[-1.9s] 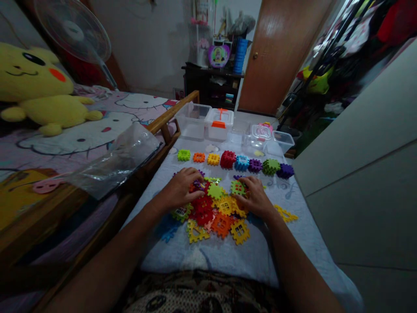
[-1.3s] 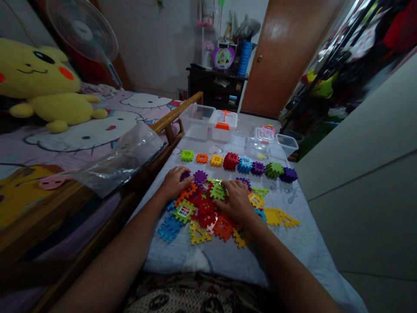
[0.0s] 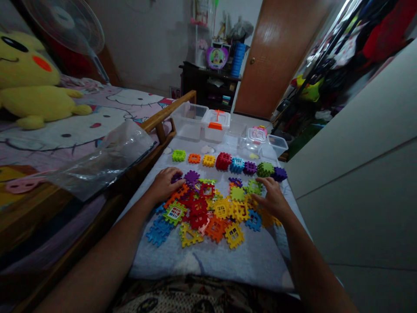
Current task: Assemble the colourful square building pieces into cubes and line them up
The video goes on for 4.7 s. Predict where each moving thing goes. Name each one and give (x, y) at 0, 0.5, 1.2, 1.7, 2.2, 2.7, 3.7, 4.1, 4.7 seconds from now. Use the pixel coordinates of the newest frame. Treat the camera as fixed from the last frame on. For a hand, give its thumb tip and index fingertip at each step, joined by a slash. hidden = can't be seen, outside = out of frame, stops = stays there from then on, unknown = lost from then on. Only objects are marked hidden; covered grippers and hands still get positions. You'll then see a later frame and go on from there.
green square piece with cut-out: (254, 187) (252, 193) (271, 164) stops
right hand: (252, 193)/(254, 180) (258, 197)/(254, 184) (272, 172)/(271, 160) (269, 171)/(267, 161) (276, 181)/(274, 181) (271, 182)/(269, 183) (270, 179)/(268, 181) (271, 179)/(269, 182) (266, 180)/(265, 183)

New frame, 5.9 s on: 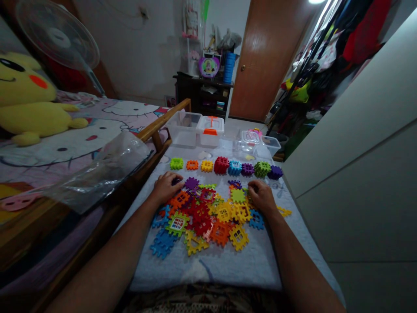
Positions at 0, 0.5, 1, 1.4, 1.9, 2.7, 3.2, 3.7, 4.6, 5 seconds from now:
red square piece: (208, 195) (208, 195) (208, 195) (205, 194) (205, 191) (202, 207) (201, 195) (204, 198) (210, 199) (217, 180)
left hand: (184, 182)/(182, 180) (184, 180)/(182, 180) (199, 189)/(201, 182) (205, 200)/(214, 188) (204, 193)/(209, 190) (195, 216)/(199, 216) (194, 197)/(200, 196) (203, 192)/(207, 191) (205, 209)/(210, 197) (214, 187)/(217, 178)

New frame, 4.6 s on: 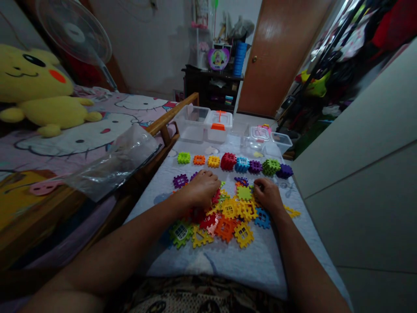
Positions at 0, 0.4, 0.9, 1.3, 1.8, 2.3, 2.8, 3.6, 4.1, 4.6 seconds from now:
red square piece: (216, 195) (223, 176) (226, 181) (222, 180) (226, 180) (224, 180) (224, 180) (231, 156) stops
left hand: (210, 204)/(216, 192) (220, 184)/(223, 174) (222, 188)/(221, 179) (218, 185)/(219, 178) (223, 187)/(222, 180) (222, 190)/(219, 179) (222, 188)/(220, 179) (231, 165)/(229, 155) (229, 164)/(228, 155) (224, 166)/(227, 148)

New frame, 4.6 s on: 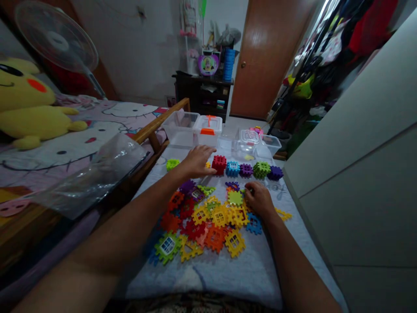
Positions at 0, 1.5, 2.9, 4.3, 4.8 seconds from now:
solid purple square piece: hidden (188, 186) (189, 186) (175, 184) (222, 189)
purple square piece with cut-out: hidden (173, 185) (188, 185) (175, 182) hidden
left hand: (214, 172)/(216, 153) (171, 191)/(173, 182) (182, 191)/(190, 186) (173, 191)/(177, 180) (219, 198)/(220, 187)

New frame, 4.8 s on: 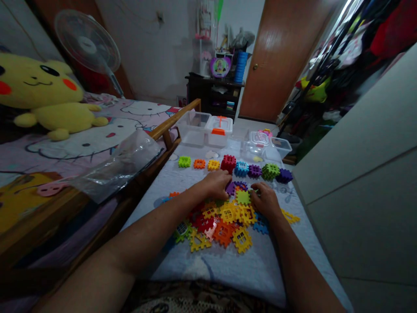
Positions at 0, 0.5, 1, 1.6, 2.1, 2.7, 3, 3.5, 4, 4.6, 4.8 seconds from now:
solid purple square piece: (230, 188) (228, 189) (227, 186) (227, 188) (234, 182) (254, 168) stops
left hand: (227, 196)/(229, 186) (214, 187)/(217, 175) (191, 176)/(191, 175) stops
right hand: (252, 191)/(250, 190) (245, 192)/(242, 190) (225, 195)/(227, 183) (225, 195)/(229, 186) (234, 188)/(236, 178) (256, 175)/(254, 165) (256, 176)/(254, 166) (262, 178)/(259, 176) (250, 196)/(246, 193) (248, 189)/(244, 184) (244, 189)/(243, 184)

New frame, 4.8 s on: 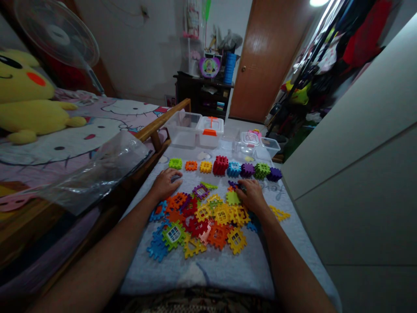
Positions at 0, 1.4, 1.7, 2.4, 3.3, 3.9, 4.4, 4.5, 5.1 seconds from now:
purple square window piece: (201, 192) (201, 192) (201, 192) (201, 192) (201, 192) (204, 189) (196, 188) (197, 186) (219, 187)
dark purple square piece: (189, 208) (185, 200) (181, 191) (188, 183) (189, 189) (203, 187) (196, 186) (197, 184) (219, 185)
left hand: (181, 180)/(182, 177) (187, 208)/(189, 194) (180, 199)/(187, 191) (193, 187)/(194, 181) (187, 197)/(193, 183) (207, 197)/(202, 184) (196, 195)/(198, 176) (197, 194)/(201, 175) (217, 194)/(222, 175)
right hand: (237, 189)/(236, 184) (243, 189)/(241, 186) stops

